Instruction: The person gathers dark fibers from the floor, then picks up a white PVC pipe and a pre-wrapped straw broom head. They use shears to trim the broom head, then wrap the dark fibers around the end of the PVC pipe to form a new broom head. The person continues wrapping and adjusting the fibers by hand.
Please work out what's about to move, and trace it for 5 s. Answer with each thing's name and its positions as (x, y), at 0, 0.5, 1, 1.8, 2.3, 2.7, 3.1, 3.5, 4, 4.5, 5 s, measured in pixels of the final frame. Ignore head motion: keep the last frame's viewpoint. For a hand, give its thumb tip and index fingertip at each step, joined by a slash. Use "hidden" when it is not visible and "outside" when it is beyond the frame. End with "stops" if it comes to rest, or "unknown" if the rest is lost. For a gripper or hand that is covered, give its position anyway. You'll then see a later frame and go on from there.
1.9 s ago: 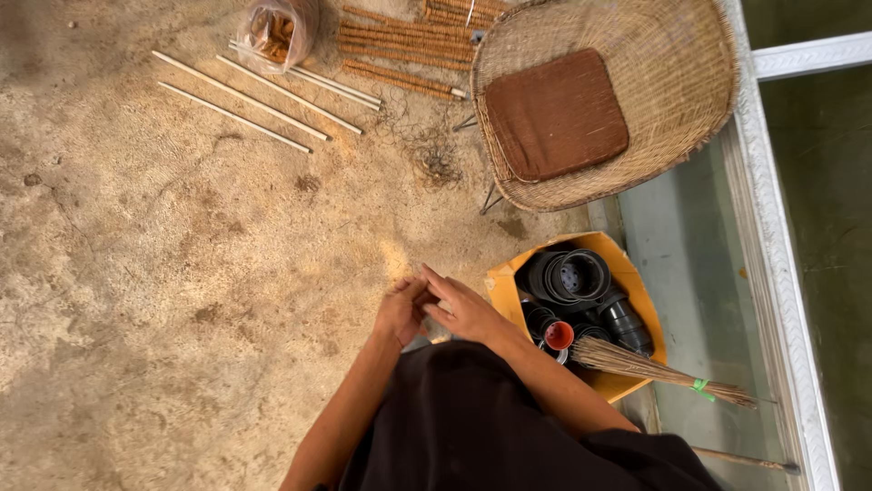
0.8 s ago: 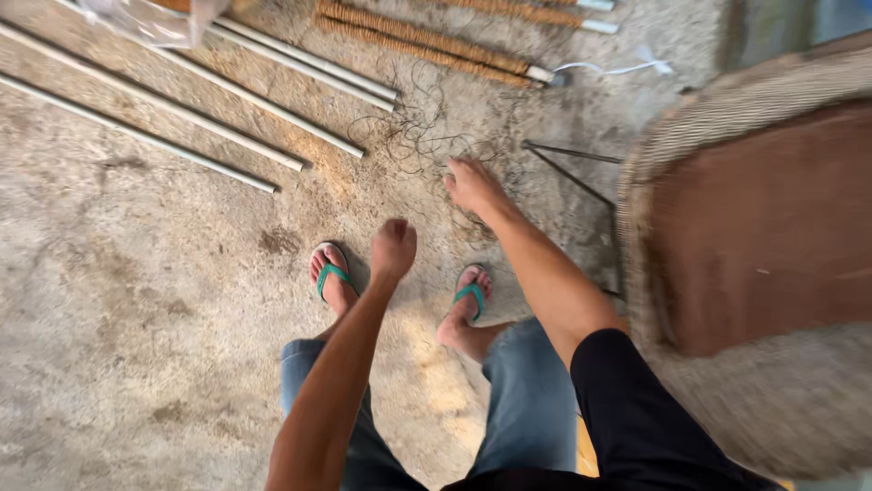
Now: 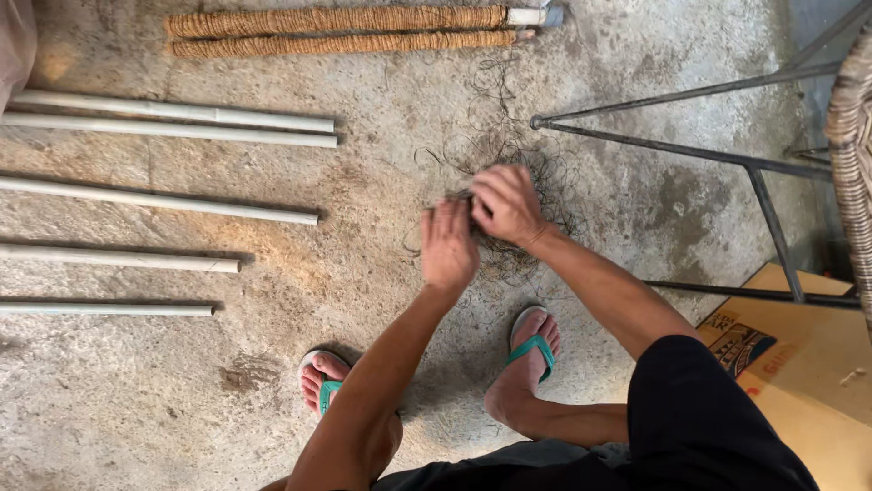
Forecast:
tangle of dark fibers: (499, 218) (513, 195) (512, 209) (512, 209) (512, 209) (526, 218) (510, 237) (486, 241) (471, 248) (488, 245) (481, 237)
left hand: (457, 224)/(458, 194) (423, 175)/(406, 146) (437, 179)/(409, 142) (442, 177)/(415, 139) (436, 193)/(408, 148) (430, 199)/(406, 153) (447, 222)/(427, 179) (446, 230)/(444, 197) (434, 224)/(422, 198) (424, 225)/(418, 201) (393, 183)/(410, 165)
right hand: (473, 194)/(471, 182) (437, 162)/(439, 135) outside outside (507, 87)/(525, 57) (442, 222)/(444, 181) (574, 201)/(599, 183) (537, 232)/(543, 210) (460, 195)/(475, 174) (470, 222)/(477, 202) (478, 201)/(483, 188)

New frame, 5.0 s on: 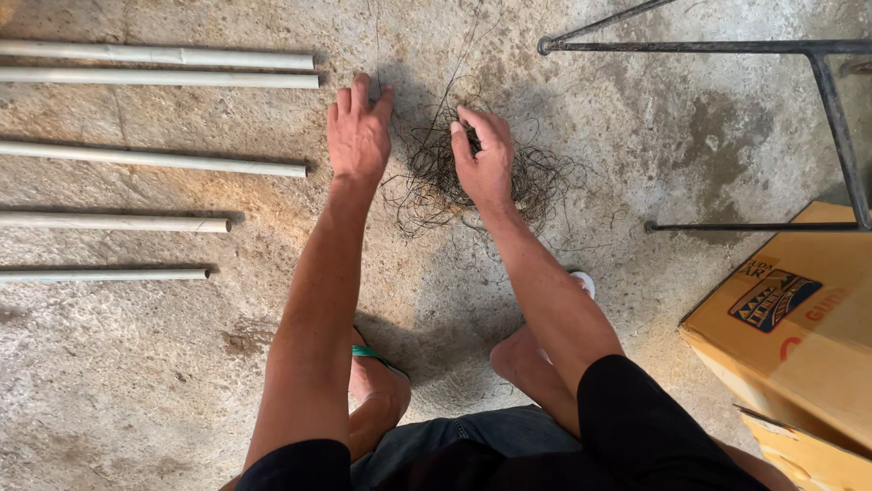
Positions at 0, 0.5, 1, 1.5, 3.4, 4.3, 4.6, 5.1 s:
tangle of dark fibers: (466, 170) (467, 166) (480, 149) (473, 157) (419, 150) stops
left hand: (368, 113)/(385, 92) (358, 115)/(367, 101) (364, 102)/(361, 99) (358, 101)/(364, 102) outside (382, 62)/(386, 72) (385, 143)/(389, 143) (377, 117)/(384, 121)
right hand: (457, 127)/(461, 111) (441, 128)/(445, 111) (395, 118)/(401, 112) (389, 127)/(399, 112) (459, 90)/(450, 92) (454, 161)/(456, 137) (566, 138)/(595, 128) (452, 37)/outside

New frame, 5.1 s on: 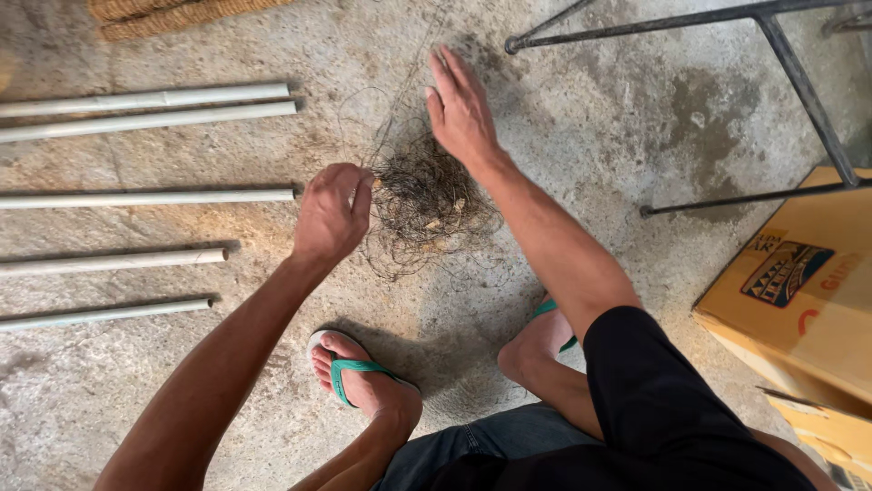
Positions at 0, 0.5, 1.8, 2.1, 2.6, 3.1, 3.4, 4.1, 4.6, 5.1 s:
left hand: (362, 177)/(369, 179) (160, 26)/(191, 32) (251, 126)/(264, 122) outside outside outside outside outside outside (39, 402)/outside
right hand: (428, 92)/(431, 52) (436, 58)/(402, 36) (366, 180)/(368, 164) (370, 209)/(373, 201) (387, 328)/(399, 324) (457, 257)/(469, 251) (492, 202)/(503, 197) outside/(512, 10) outside outside

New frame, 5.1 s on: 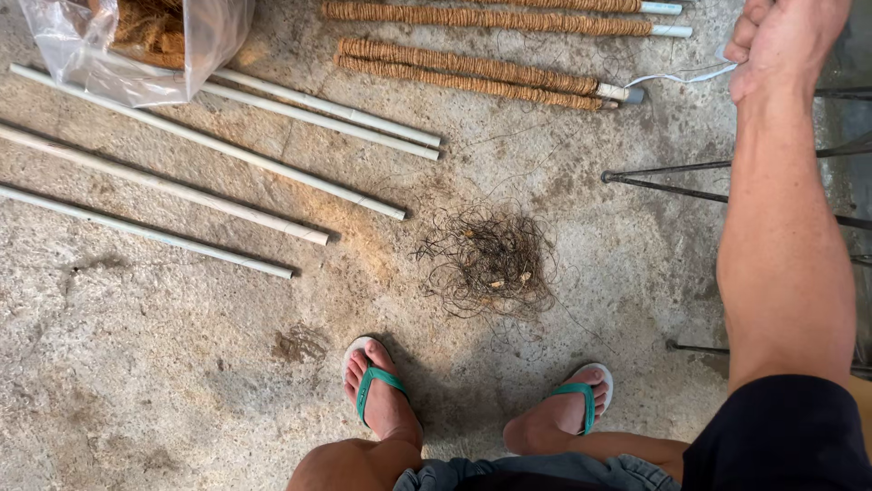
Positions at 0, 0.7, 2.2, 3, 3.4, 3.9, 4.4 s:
left hand: (115, 314)/(42, 287) (200, 403)/(134, 386) unknown
right hand: outside/(781, 11) (660, 80)/(653, 108) unknown

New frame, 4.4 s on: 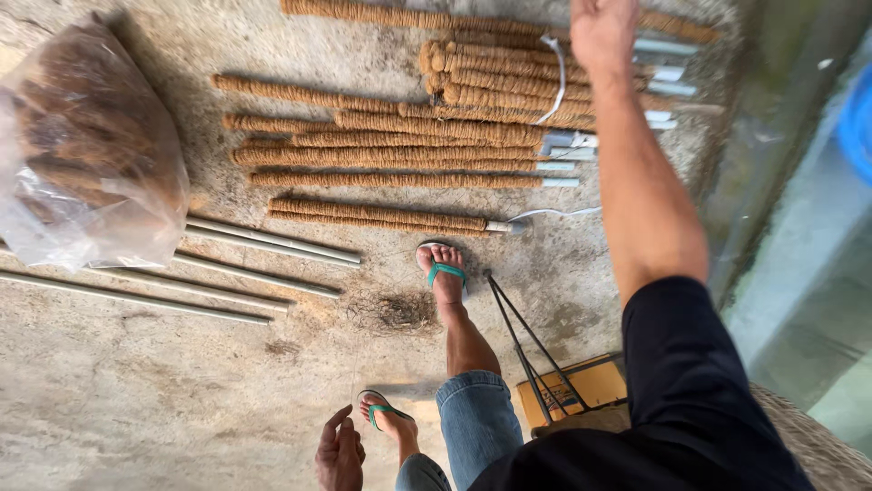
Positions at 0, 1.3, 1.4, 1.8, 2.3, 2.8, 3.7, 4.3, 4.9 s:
short white PVC pipe with black thread: hidden (527, 333) (532, 335) (511, 357) (466, 357) (434, 361) (397, 344) (365, 418) outside
stick wrapped in brown fiber: (647, 20) (647, 20) (647, 20) (647, 20) (647, 20) (647, 20) (516, 56) (570, 79) hidden
left hand: (348, 420)/(352, 407) outside outside (398, 472)/(407, 446) (457, 464)/(419, 413) (450, 396)/(446, 366) (404, 358)/(411, 342) (370, 447)/(378, 423) outside
right hand: outside (525, 377)/(540, 346) (530, 376)/(545, 346) (515, 400)/(526, 376) (471, 396)/(477, 364) (443, 400)/(452, 355) (511, 62)/(512, 47) (581, 94)/(598, 72) unknown

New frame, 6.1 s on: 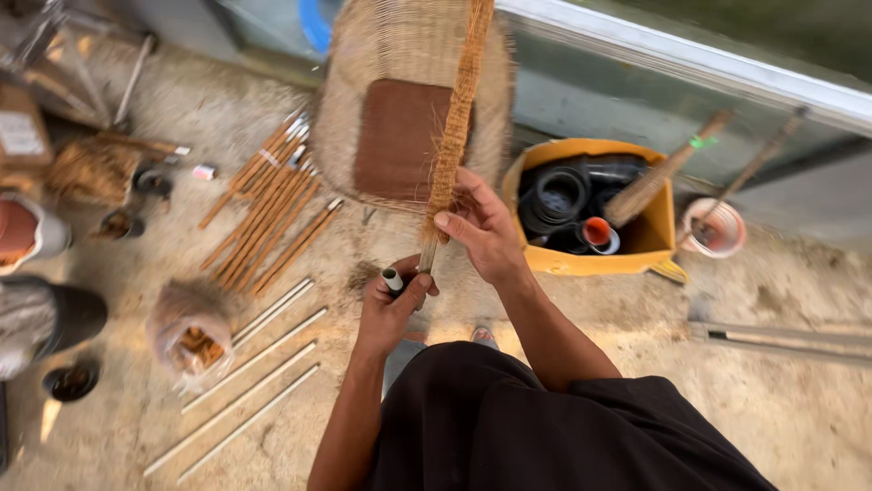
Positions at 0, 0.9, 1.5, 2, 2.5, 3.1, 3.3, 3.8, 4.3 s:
short white PVC pipe with black thread: (395, 284) (671, 359) (671, 390) (763, 399) outside outside outside (704, 326) (559, 304)
stick wrapped in brown fiber: (454, 136) (840, 316) (783, 369) outside outside outside outside (825, 295) (640, 248)
left hand: (426, 277)/(427, 257) (699, 375)/(701, 359) (695, 405)/(689, 394) (786, 418)/(776, 412) outside outside outside (719, 313)/(718, 307) (571, 292)/(572, 289)
right hand: (441, 217)/(443, 172) (758, 404)/(732, 390) (709, 433)/(689, 423) (807, 439)/(786, 418) outside outside outside (763, 292)/(761, 283) (612, 250)/(610, 242)

